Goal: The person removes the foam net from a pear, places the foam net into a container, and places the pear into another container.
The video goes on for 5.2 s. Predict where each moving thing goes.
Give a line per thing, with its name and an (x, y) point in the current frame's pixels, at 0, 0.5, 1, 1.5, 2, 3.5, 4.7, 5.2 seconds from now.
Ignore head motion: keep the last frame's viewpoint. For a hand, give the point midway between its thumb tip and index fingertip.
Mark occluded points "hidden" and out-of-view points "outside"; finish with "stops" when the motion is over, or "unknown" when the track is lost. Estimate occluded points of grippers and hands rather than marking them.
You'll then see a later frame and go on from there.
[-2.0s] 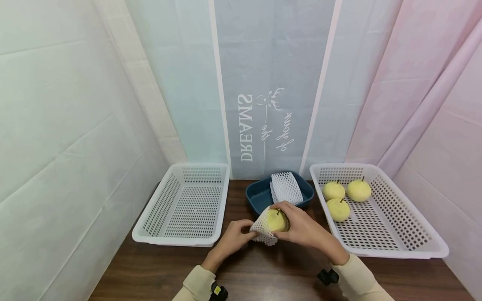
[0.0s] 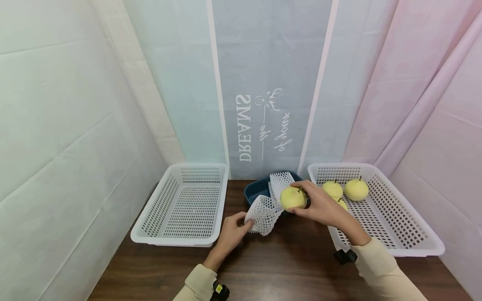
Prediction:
yellow pear: (293, 199) (302, 195) (308, 189) (316, 187) (325, 185) (349, 187) (356, 197) (357, 202)
white foam net: (264, 215) (262, 209) (261, 203) (262, 200) (260, 196) (268, 191) (260, 192) (260, 194)
left hand: (258, 222) (259, 217) (259, 212) (260, 209) (261, 205) (262, 193) (275, 202) (278, 205)
right hand: (295, 199) (304, 194) (311, 189) (318, 186) (328, 183) (352, 184) (362, 195) (363, 200)

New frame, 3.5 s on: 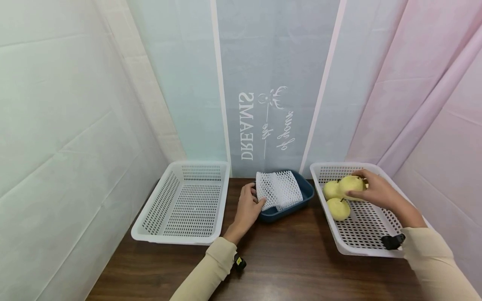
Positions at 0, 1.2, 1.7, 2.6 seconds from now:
yellow pear: (352, 187) (359, 198) (360, 202) (360, 207)
left hand: (264, 192) (276, 201) (279, 204) (279, 210)
right hand: (355, 184) (365, 195) (365, 201) (366, 204)

